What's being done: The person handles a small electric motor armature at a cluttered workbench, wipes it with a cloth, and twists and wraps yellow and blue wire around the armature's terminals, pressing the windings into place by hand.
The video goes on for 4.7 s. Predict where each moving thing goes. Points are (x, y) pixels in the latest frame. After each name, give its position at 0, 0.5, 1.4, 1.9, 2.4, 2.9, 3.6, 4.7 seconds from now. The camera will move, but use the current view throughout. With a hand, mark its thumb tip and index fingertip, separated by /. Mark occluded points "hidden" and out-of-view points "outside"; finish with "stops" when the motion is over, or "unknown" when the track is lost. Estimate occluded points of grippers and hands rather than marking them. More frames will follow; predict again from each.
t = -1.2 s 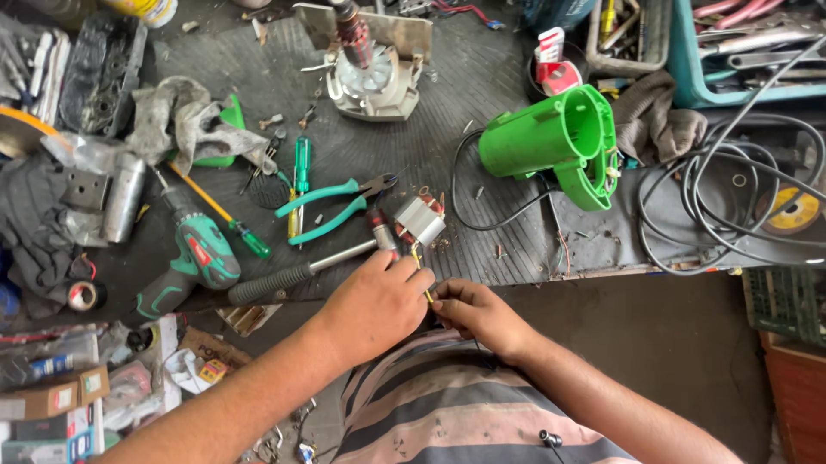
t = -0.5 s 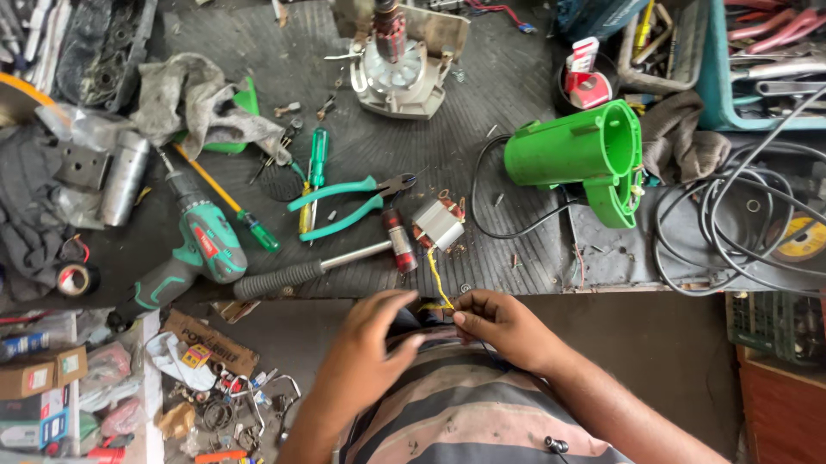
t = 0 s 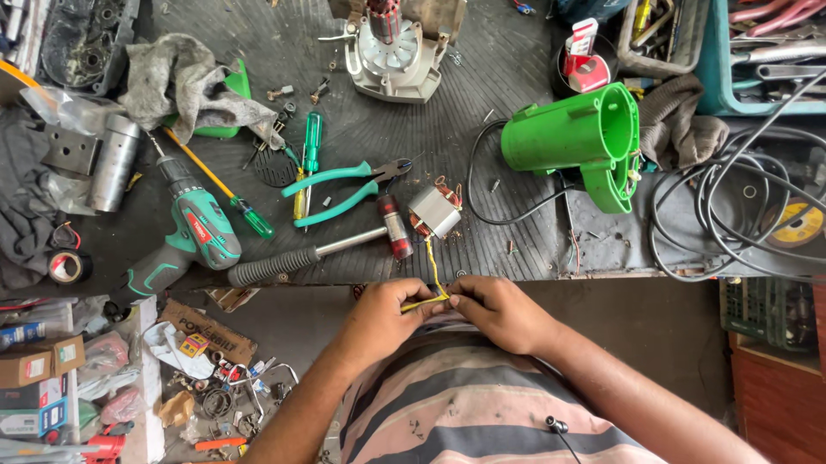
yellow wire: (436, 281) (429, 276) (432, 273) (419, 282) (420, 285) (422, 285) (412, 285) (401, 287)
left hand: (437, 305)/(430, 301) (419, 294)/(413, 302) (404, 298)/(393, 300) (390, 315)/(384, 308) (384, 297)/(380, 274) (405, 298)/(410, 289) (399, 304)/(400, 298) (378, 308)/(375, 348)
right hand: (451, 304)/(453, 305) (447, 286)/(447, 302) (430, 285)/(436, 298) (428, 302)/(416, 301) (416, 313)/(425, 319) (435, 289)/(427, 303) (412, 318)/(413, 317) (400, 318)/(384, 305)

